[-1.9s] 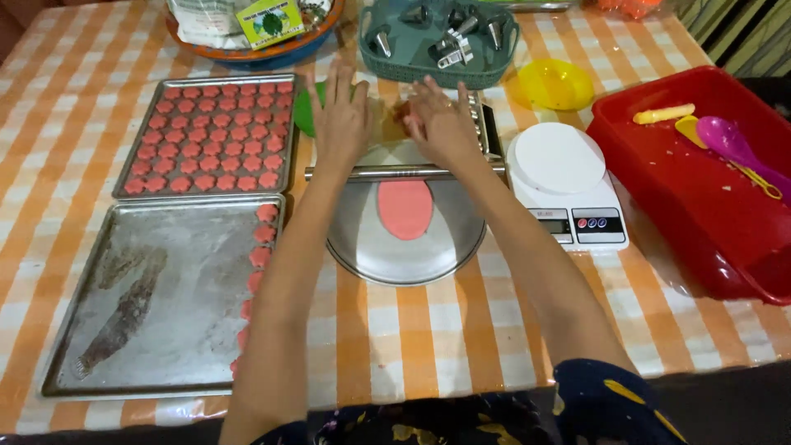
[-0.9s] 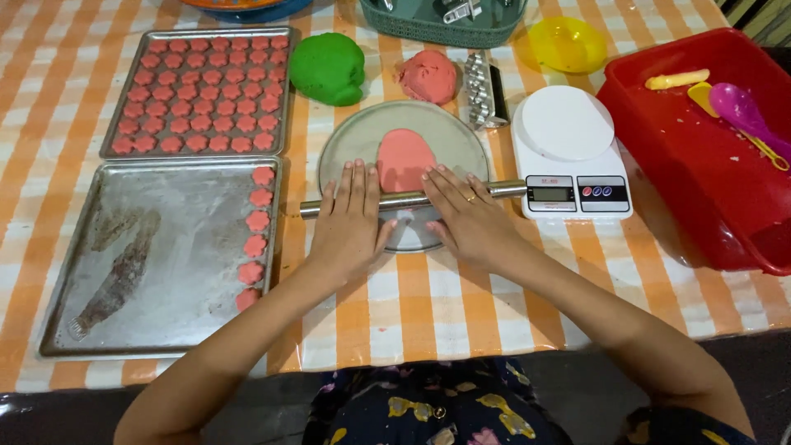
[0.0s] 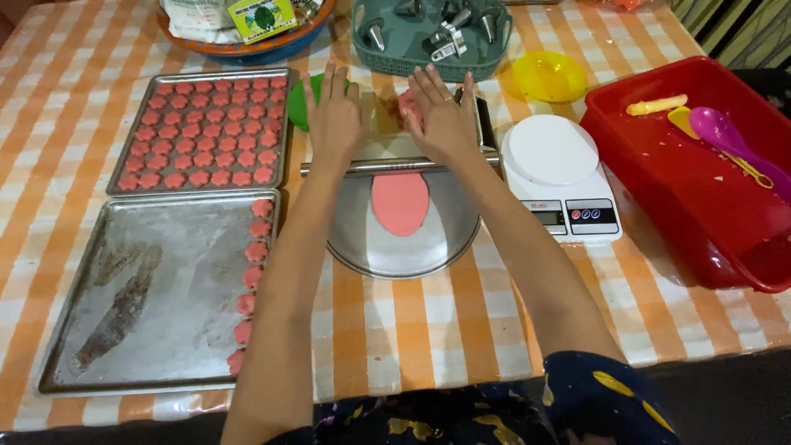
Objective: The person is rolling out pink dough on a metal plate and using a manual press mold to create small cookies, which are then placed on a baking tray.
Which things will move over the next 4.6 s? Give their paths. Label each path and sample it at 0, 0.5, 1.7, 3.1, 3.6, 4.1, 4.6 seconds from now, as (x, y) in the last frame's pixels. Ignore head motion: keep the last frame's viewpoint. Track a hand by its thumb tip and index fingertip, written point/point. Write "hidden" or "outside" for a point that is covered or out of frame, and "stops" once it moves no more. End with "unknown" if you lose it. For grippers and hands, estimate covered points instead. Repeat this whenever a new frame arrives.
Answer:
steel rolling pin: (400, 164) (402, 178) (401, 180) (411, 228) (421, 246) (676, 147) hidden
left hand: (360, 100)/(354, 91) (373, 142)/(366, 124) (366, 133)/(356, 109) (389, 256)/(372, 204) (386, 225)/(380, 200) (375, 245)/(341, 189) (378, 272)/(343, 213)
right hand: (407, 109)/(409, 75) (405, 157)/(408, 129) (402, 148)/(411, 116) (435, 260)/(425, 220) (448, 247)/(430, 237) (706, 180)/(700, 155) (673, 155)/(654, 144)

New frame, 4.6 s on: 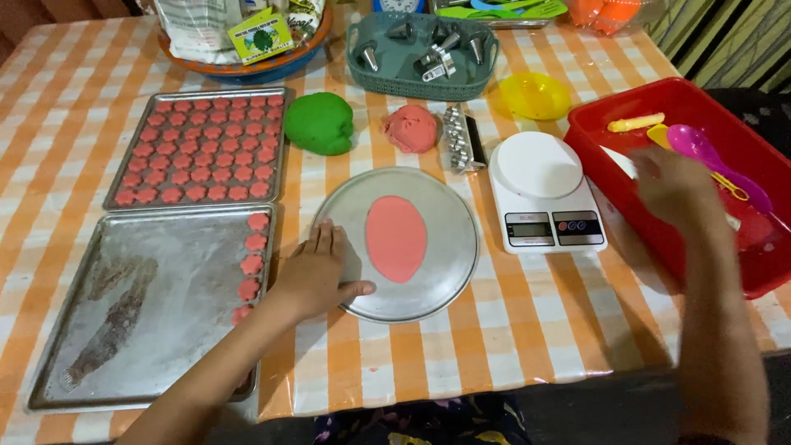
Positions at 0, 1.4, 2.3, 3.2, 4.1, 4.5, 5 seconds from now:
metal cookie press mold with black handle: (463, 140) (398, 233) (398, 240) (389, 245) (400, 240) stops
strip of pink dough trimming: hidden hidden hidden hidden (420, 235) (431, 185) (415, 60)
left hand: (373, 286)/(338, 227) (375, 289)/(339, 237) (377, 261)/(343, 224) (313, 217)/(322, 175) (405, 188)/(431, 159) (410, 190)/(426, 149) (397, 187)/(405, 127)
right hand: (651, 171)/(634, 160) (387, 206)/(392, 211) (401, 164)/(422, 164) (318, 220)/(315, 178) (415, 268)/(413, 202) (433, 186)/(432, 181) (432, 61)/(430, 65)

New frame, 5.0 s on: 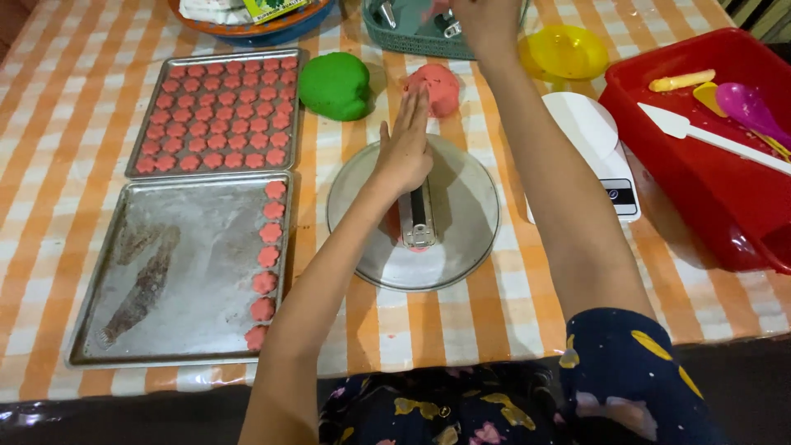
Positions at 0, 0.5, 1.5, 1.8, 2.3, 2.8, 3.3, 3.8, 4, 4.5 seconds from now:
strip of pink dough trimming: (435, 10) (435, 77) hidden hidden hidden hidden hidden hidden hidden hidden
strip of pink dough trimming: (394, 221) (394, 221) (394, 221) (391, 207) (381, 207) (398, 261) (453, 76) (451, 93) hidden hidden
left hand: (414, 152)/(423, 86) (421, 149)/(428, 93) (400, 137)/(418, 135) (385, 176)/(402, 152) (366, 206)/(374, 212) (391, 277)/(395, 273) (462, 72)/(473, 62) (459, 69)/(464, 60) (475, 109)/(486, 103) (478, 142)/(480, 138)
right hand: (454, 10)/(452, 14) (453, 74)/(450, 83) (420, 188)/(409, 195) (422, 188)/(410, 196) (419, 185)/(409, 195) (420, 186)/(408, 195) (436, 190)/(407, 192) (430, 187)/(408, 194) (426, 187)/(408, 196) (433, 256)/(446, 217)

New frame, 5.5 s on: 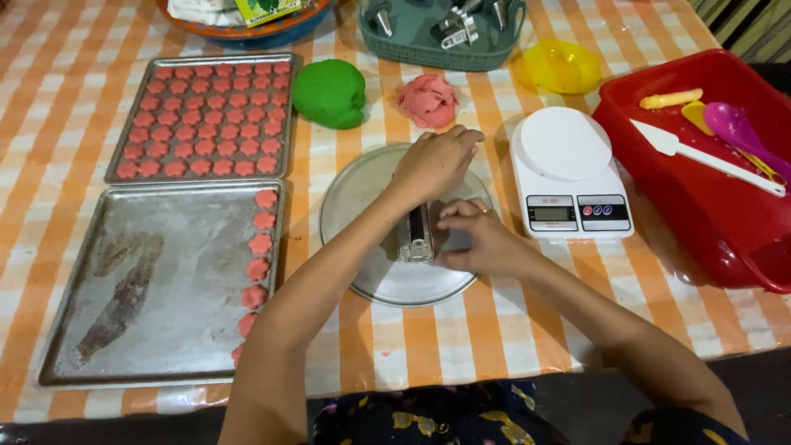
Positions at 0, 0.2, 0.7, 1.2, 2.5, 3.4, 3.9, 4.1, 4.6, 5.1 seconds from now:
metal cookie press mold with black handle: (417, 224) (416, 224) (414, 222) (414, 223) (516, 68) (469, 120) stops
tiny pink dough scrap: (436, 245) (437, 241) (508, 115) (444, 85) hidden hidden hidden hidden hidden hidden
pink flower-shaped cookie: hidden hidden hidden hidden (409, 186) (412, 182) (413, 181) (384, 164) (233, 192) (239, 198)
left hand: (471, 150)/(479, 143) (472, 151)/(478, 144) (457, 150)/(464, 145) (462, 160)/(469, 150) (412, 283)/(382, 206) (407, 197)/(414, 189) (410, 182)/(414, 176) (378, 171)/(386, 171) (232, 188)/(231, 177) (240, 192)/(242, 185)
right hand: (437, 261)/(439, 233) (433, 250)/(438, 237) (515, 121)/(509, 115) (456, 93)/(444, 87) (530, 18)/(528, 19) (473, 176)/(468, 168) (463, 199)/(454, 197) stops

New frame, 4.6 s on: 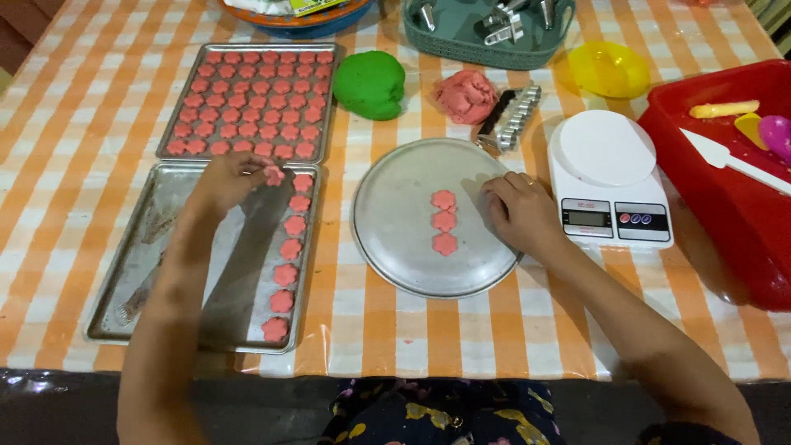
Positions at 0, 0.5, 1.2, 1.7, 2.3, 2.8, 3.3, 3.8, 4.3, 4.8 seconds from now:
pink flower-shaped cookie: (442, 199) (442, 199) (442, 199) (442, 199) (442, 199) (442, 199) (442, 199) (447, 202) (446, 197) (463, 189)
left hand: (272, 170)/(272, 160) (279, 175)/(281, 168) (272, 176)/(271, 168) (268, 176)/(271, 171) (281, 187)/(282, 182) (268, 204)/(283, 185) (423, 198)/(437, 193) (439, 206)/(450, 187) (442, 201)/(448, 184) (456, 196)/(473, 164)

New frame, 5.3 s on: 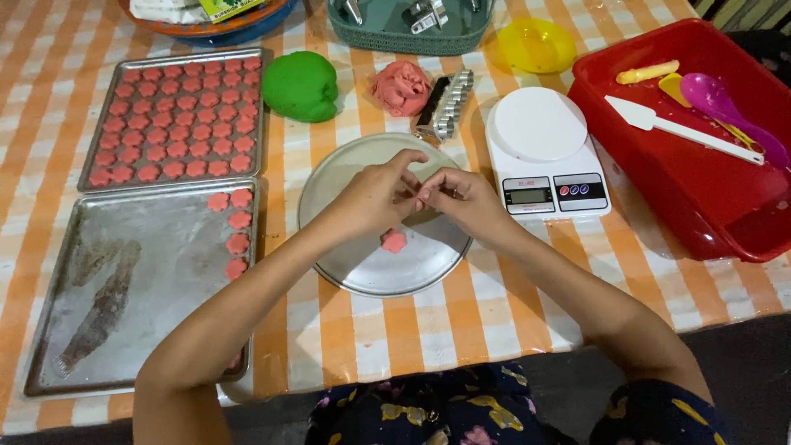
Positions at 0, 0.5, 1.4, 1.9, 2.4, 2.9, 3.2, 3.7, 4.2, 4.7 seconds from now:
pink flower-shaped cookie: (419, 198) (366, 195) (213, 224) stops
left hand: (417, 208)/(426, 163) (366, 195)/(372, 183) (202, 224)/(207, 217) (220, 236)/(208, 221) (221, 231)/(204, 217) (223, 233)/(215, 215) (218, 219)/(213, 201) (393, 214)/(402, 204) (410, 190)/(409, 189) (400, 207)/(410, 198)
right hand: (419, 192)/(417, 193) (433, 184)/(428, 190) (431, 187)/(426, 193) (429, 187)/(426, 194) (428, 189)/(424, 193) (427, 189)/(424, 193) (428, 201)/(424, 197) (421, 208)/(415, 200) (422, 203)/(419, 195) (424, 191)/(425, 184)

